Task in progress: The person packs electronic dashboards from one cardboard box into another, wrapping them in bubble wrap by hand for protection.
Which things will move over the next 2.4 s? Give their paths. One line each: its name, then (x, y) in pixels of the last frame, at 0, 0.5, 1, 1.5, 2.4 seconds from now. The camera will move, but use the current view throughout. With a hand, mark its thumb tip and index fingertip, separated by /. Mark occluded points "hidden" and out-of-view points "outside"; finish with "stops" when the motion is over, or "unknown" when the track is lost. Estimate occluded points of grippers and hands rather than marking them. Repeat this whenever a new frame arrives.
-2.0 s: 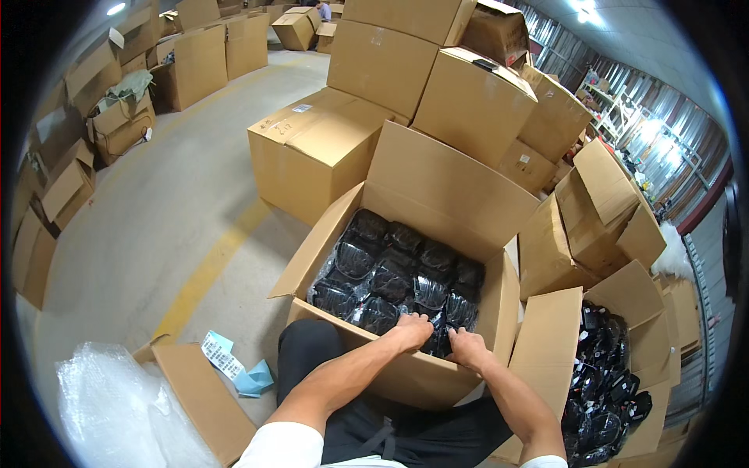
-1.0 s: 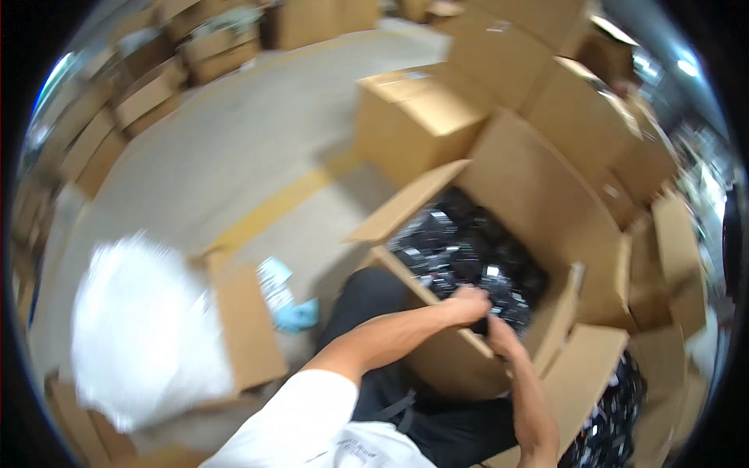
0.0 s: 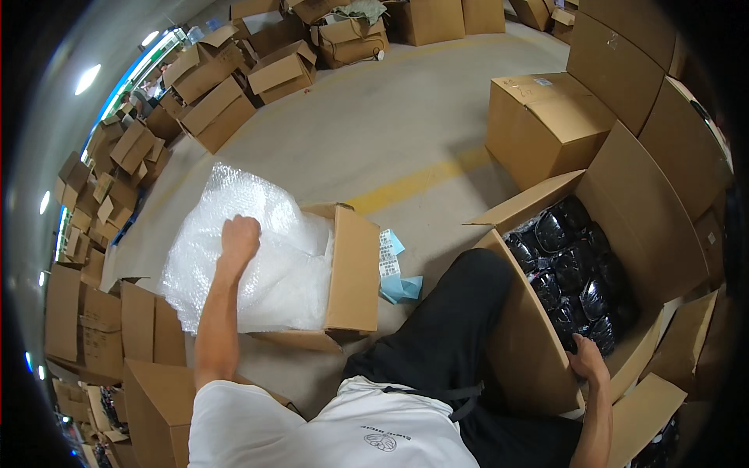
clear bubble wrap sheet: (243, 240) (248, 225) (285, 171) (536, 179) (588, 293)
left hand: (252, 233)/(252, 236) (191, 154)/(198, 143) (185, 108)/(161, 80) (431, 100)/(458, 80) (542, 285)/(560, 249)
right hand: (565, 353)/(576, 334) (574, 333)/(582, 319) (388, 243)/(378, 239) (598, 242)/(588, 244) (635, 354)/(646, 354)

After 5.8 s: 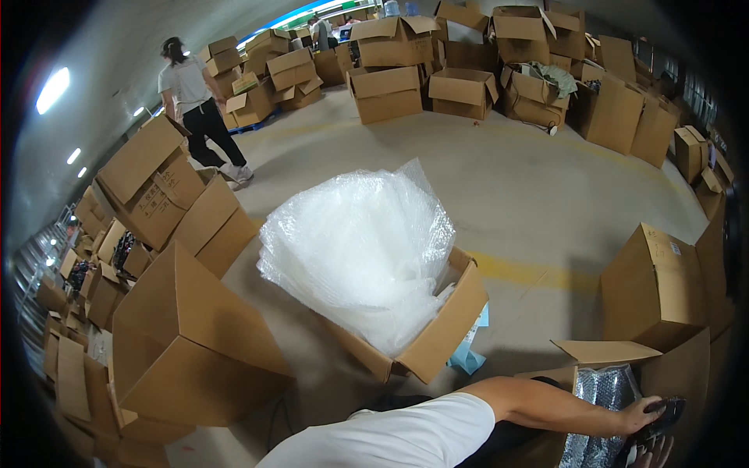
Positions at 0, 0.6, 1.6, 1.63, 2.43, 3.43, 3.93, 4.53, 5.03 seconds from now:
black dashboard with wire connector: hidden (654, 437) (627, 432) (624, 429) (632, 392) (643, 389) stops
black dashboard with wire connector: (665, 413) (654, 411) (642, 338) (642, 337) (640, 336) (624, 436) (620, 432) (634, 423) (635, 421)
left hand: (666, 419)/(668, 412) (658, 393)/(660, 424) (652, 328)/(649, 343) (652, 328)/(649, 344) (649, 322)/(648, 341) (621, 432)/(642, 405) (619, 428)/(634, 408) (618, 423)/(633, 409) (603, 438)/(621, 427)

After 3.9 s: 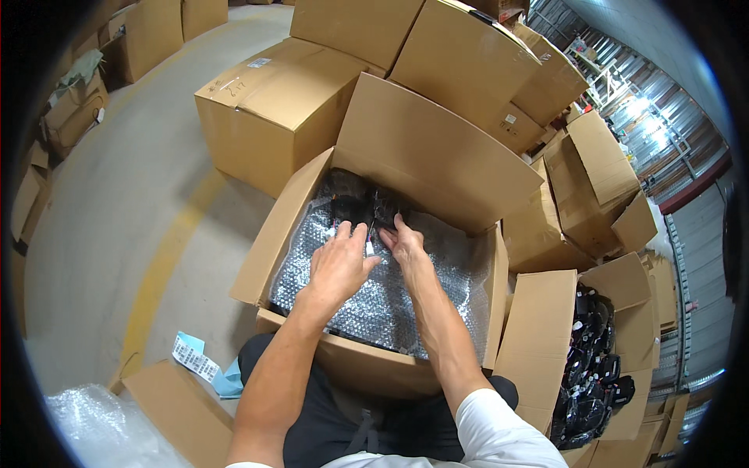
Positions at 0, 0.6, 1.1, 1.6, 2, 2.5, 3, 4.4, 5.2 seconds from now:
black dashboard with wire connector: hidden hidden hidden hidden hidden (612, 308) (430, 247) (425, 227) (425, 227)
black dashboard with wire connector: hidden hidden hidden hidden hidden (631, 296) (446, 220) (393, 200) (459, 241)
left hand: (373, 261)/(357, 229) (364, 256)/(359, 226) (374, 280)/(373, 250) (372, 282)/(372, 251) (373, 285)/(370, 254) (407, 278)/(401, 249) (401, 232)/(435, 235) (360, 210)/(373, 206) (395, 232)/(398, 239)
right hand: (395, 212)/(388, 218) (422, 237)/(432, 238) (579, 331)/(601, 325) (583, 321)/(603, 306) (583, 323)/(607, 314) (624, 312)/(627, 305) (473, 257)/(474, 228) (437, 222)/(449, 217) (477, 229)/(473, 232)

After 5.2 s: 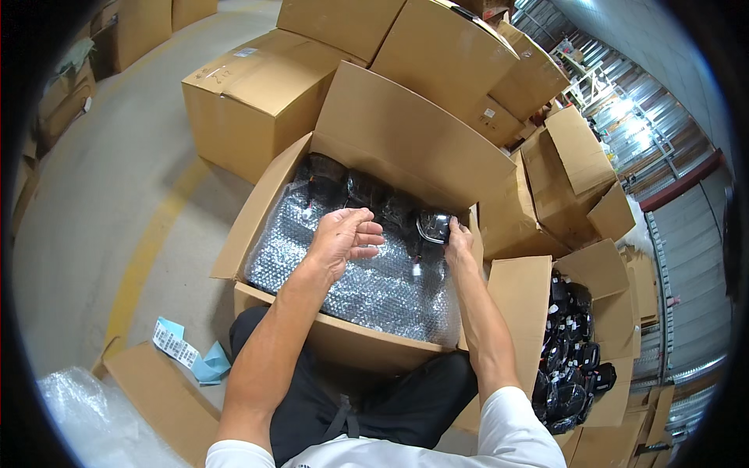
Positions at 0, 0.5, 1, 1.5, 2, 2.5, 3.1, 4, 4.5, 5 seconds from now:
black dashboard with wire connector: hidden hidden hidden hidden hidden (592, 308) (383, 269) (420, 227) (456, 209) (323, 201)
black dashboard with wire connector: hidden hidden hidden hidden hidden (602, 279) (367, 252) (382, 241) (357, 215) (242, 165)
left hand: (368, 209)/(371, 216) (369, 208)/(369, 212) (361, 221)/(360, 224) (365, 228)/(359, 231) (373, 236)/(370, 240) (384, 238)/(382, 238) (369, 278)/(356, 257) (382, 217)/(371, 214) (338, 198)/(325, 197) (210, 190)/(221, 183)
right hand: (453, 215)/(450, 218) (425, 233)/(436, 225) (563, 308)/(575, 304) (545, 328)/(559, 321) (565, 331)/(566, 333) (607, 308)/(611, 300) (394, 260)/(390, 246) (434, 233)/(434, 217) (466, 209)/(457, 205) (339, 199)/(335, 200)

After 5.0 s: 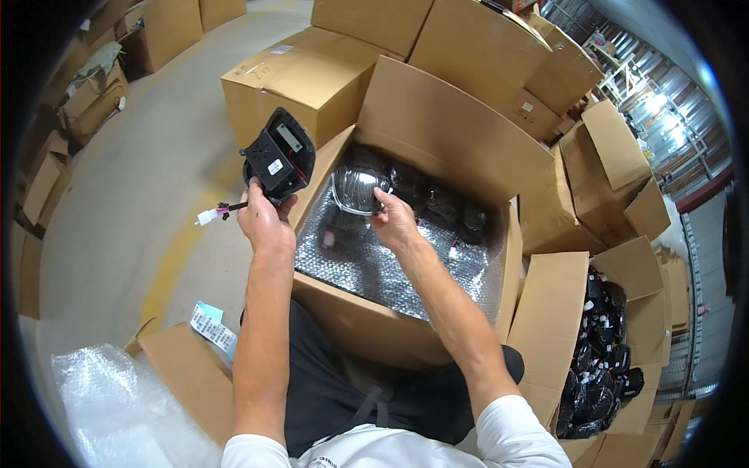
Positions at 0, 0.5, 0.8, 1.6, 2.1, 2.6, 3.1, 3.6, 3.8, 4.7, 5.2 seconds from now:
black dashboard with wire connector: (360, 191) (378, 210) (358, 197) (349, 206) stops
black dashboard with wire connector: (280, 156) (283, 156) (289, 158) (295, 161) (346, 193) (406, 196) (406, 206) (399, 203) (394, 213) (401, 231) (397, 234)
left hand: (249, 180)/(260, 173) (252, 179)/(264, 174) (259, 179)/(275, 175) (264, 180)/(280, 177) (319, 188)/(333, 202) (356, 186)/(367, 216) (381, 212)/(374, 179) (384, 233)/(394, 222) (361, 206)/(363, 204) (327, 224)/(323, 215) (357, 252)/(370, 214)
right hand: (376, 190)/(372, 190) (389, 209)/(388, 208) (372, 198)/(367, 197) (355, 205)/(355, 214) (364, 215)/(377, 160) (439, 200)/(439, 209) (432, 193)/(415, 216) (418, 188)/(407, 199) (415, 207)/(410, 209) (412, 226)/(422, 225) (423, 239)/(431, 232)

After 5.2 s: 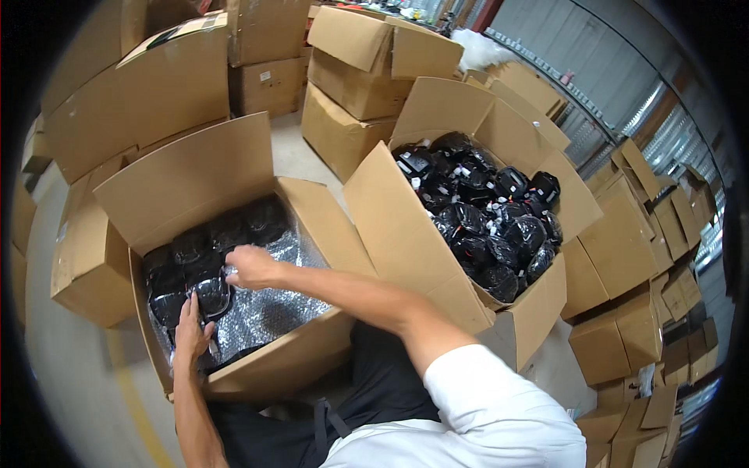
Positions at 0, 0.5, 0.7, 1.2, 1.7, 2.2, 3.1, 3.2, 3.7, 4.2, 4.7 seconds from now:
black dashboard with wire connector: hidden (426, 196) (419, 174) (451, 169) (289, 253) (191, 305) (249, 260) (251, 271) stops
black dashboard with wire connector: hidden hidden hidden (438, 154) (243, 217) (181, 295) (157, 280) (156, 283) (216, 271) (292, 243) (289, 247)
left hand: (214, 326)/(196, 291) (222, 323)/(206, 297) (228, 323)/(213, 298) (254, 299)/(237, 278) (226, 258)/(239, 242) (171, 295)/(186, 287) (149, 284)/(155, 284) (153, 278)/(159, 278) (178, 273)/(195, 266) (190, 272)/(198, 273) (197, 283)/(201, 282)
right hand: (235, 276)/(239, 263) (432, 175)/(439, 181) (416, 163)/(422, 169) (455, 153)/(452, 154) (294, 238)/(281, 202) (193, 299)/(204, 272) (246, 233)/(244, 242) (255, 246)/(256, 255) (241, 234)/(238, 243) (292, 229)/(295, 234) (280, 278)/(286, 260)

